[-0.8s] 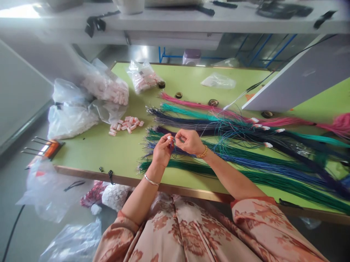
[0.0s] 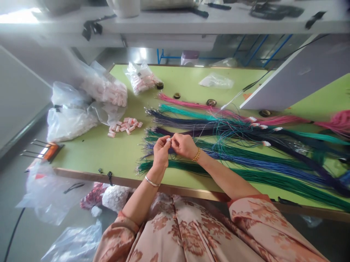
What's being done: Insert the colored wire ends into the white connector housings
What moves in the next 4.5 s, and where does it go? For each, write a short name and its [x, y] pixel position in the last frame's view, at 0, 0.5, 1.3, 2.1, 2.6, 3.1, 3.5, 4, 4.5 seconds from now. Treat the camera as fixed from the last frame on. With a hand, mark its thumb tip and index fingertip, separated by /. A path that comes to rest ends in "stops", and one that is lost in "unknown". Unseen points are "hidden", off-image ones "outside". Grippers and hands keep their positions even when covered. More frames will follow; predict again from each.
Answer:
white connector housing: [168, 140] [167, 137] [168, 139] [170, 134] [174, 134] [176, 134] [177, 131] [172, 130] [172, 130]
teal wire: [194, 136] [189, 141] hidden hidden hidden hidden hidden hidden hidden
teal wire: hidden hidden [172, 103] [202, 127] [205, 130] [206, 132] [207, 128] [187, 136] [190, 129]
left hand: [172, 139]/[168, 138] [169, 137]/[166, 135] [170, 138]/[168, 137] [173, 135]/[170, 131] [177, 135]/[173, 131] [180, 134]/[176, 132] [181, 131]/[177, 129] [174, 129]/[172, 128] [174, 129]/[172, 128]
right hand: [172, 141]/[173, 143] [181, 107]/[180, 108] [170, 103]/[169, 102] [177, 134]/[178, 135] [180, 136]/[181, 137] [181, 136]/[181, 138] [183, 126]/[183, 128] [177, 106]/[176, 106] [178, 98]/[179, 100]

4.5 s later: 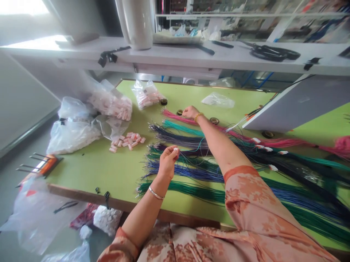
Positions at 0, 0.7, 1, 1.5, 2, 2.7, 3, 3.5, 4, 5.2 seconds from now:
white connector housing: [176, 150] [175, 151] [176, 151] [178, 153] [181, 153] [184, 155] [184, 154] [183, 156] [186, 153] hidden
pink wire: [183, 116] [183, 116] [179, 113] [182, 127] [208, 145] [215, 156] [214, 156] [211, 158] [213, 155] hidden
left hand: [178, 149]/[176, 147] [179, 150]/[176, 149] [178, 149]/[175, 148] [182, 154]/[178, 152] [184, 155]/[181, 153] [187, 155]/[183, 152] [186, 155]/[183, 151] [186, 156]/[183, 154] [186, 153]/[184, 149] [148, 173]/[151, 165]
right hand: [182, 115]/[182, 117] [181, 115]/[183, 112] [179, 112]/[179, 112] [159, 135]/[158, 136] [183, 153]/[183, 153] [189, 157]/[191, 159] [190, 157]/[191, 159] [188, 158]/[187, 160] [187, 166]/[188, 151] [200, 181]/[197, 182]

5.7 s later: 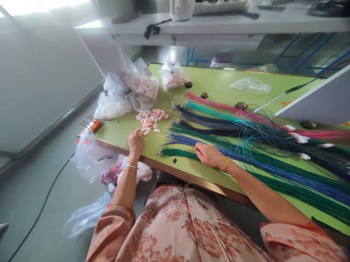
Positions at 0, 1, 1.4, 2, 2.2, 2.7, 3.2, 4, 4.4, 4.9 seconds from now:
white connector housing: [141, 132] [155, 143] [164, 147] [168, 148] [170, 149] [173, 153] [173, 152] [175, 146] stops
dark green wire: [197, 155] [188, 151] [197, 159] [209, 163] [212, 166] [215, 169] [211, 167] hidden hidden hidden
blue wire: hidden hidden hidden hidden hidden hidden [188, 140] [210, 152] [213, 154] [213, 156]
left hand: [140, 135]/[142, 131] [156, 144]/[154, 143] [164, 148]/[164, 144] [170, 149]/[169, 147] [174, 149]/[171, 147] [176, 153]/[174, 151] [175, 152]/[173, 150] [177, 147]/[175, 145] [180, 148]/[178, 144] [181, 148]/[178, 146]
right hand: [197, 151]/[196, 153] [170, 146]/[171, 146] [171, 152]/[172, 152] [175, 155]/[176, 157] [177, 154]/[177, 157] [184, 147]/[182, 149] [188, 137]/[188, 139] [182, 150]/[184, 151] [185, 151]/[186, 154] [184, 151]/[186, 154]

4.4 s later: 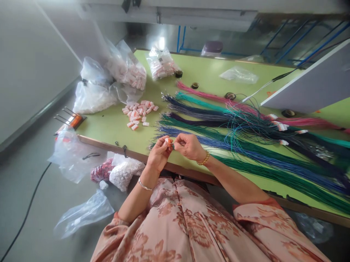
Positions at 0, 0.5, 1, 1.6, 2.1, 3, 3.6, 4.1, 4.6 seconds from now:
dark green wire: hidden hidden hidden hidden hidden [174, 122] [181, 114] [186, 121] [200, 139]
right hand: [175, 145]/[176, 147] [174, 145]/[177, 147] [174, 144]/[176, 147] [184, 125]/[183, 127] [185, 123]/[184, 122] [173, 122]/[174, 124] [178, 112]/[177, 113] [167, 117]/[168, 119] [179, 141]/[180, 141]

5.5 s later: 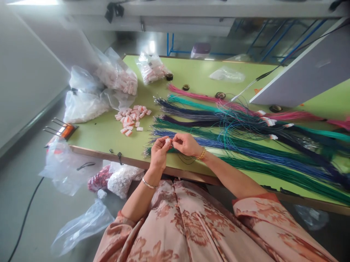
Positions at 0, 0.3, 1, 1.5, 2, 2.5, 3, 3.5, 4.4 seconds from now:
white connector housing: [168, 140] [168, 139] [171, 135] [168, 135] [169, 136] [167, 135] [169, 134] [169, 134] [174, 130]
dark green wire: [197, 146] [198, 147] [195, 151] [191, 155] hidden hidden hidden hidden hidden
dark purple wire: hidden hidden hidden [181, 124] [185, 120] [186, 123] [197, 131] [198, 132] [201, 134]
left hand: [171, 140]/[168, 139] [170, 139]/[167, 137] [173, 135]/[170, 133] [171, 135]/[168, 134] [171, 136]/[168, 134] [170, 135]/[167, 134] [171, 134]/[169, 132] [173, 134]/[170, 133] [179, 129]/[175, 128]
right hand: [172, 145]/[175, 147] [174, 143]/[175, 146] [177, 137]/[178, 140] [181, 121]/[181, 123] [184, 117]/[183, 117] [167, 122]/[167, 122] [176, 138]/[176, 138] [175, 138]/[176, 139] [180, 133]/[181, 136]

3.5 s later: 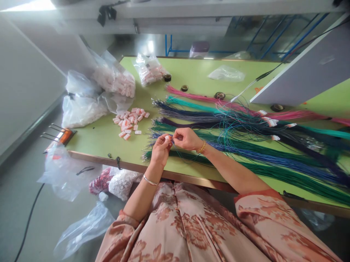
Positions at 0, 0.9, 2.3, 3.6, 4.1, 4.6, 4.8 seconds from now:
white connector housing: [167, 138] [172, 133] [168, 131] [171, 131] stops
dark gray-blue wire: hidden hidden [189, 118] [198, 131] [198, 129] [183, 139] hidden
left hand: [171, 138]/[168, 136] [177, 132]/[173, 131] [170, 131]/[168, 128] [174, 131]/[171, 130] stops
right hand: [173, 141]/[174, 142] [178, 136]/[179, 139] [168, 124]/[169, 125] [175, 133]/[176, 136] [176, 128]/[177, 131] [180, 110]/[180, 112] [182, 106]/[181, 107]

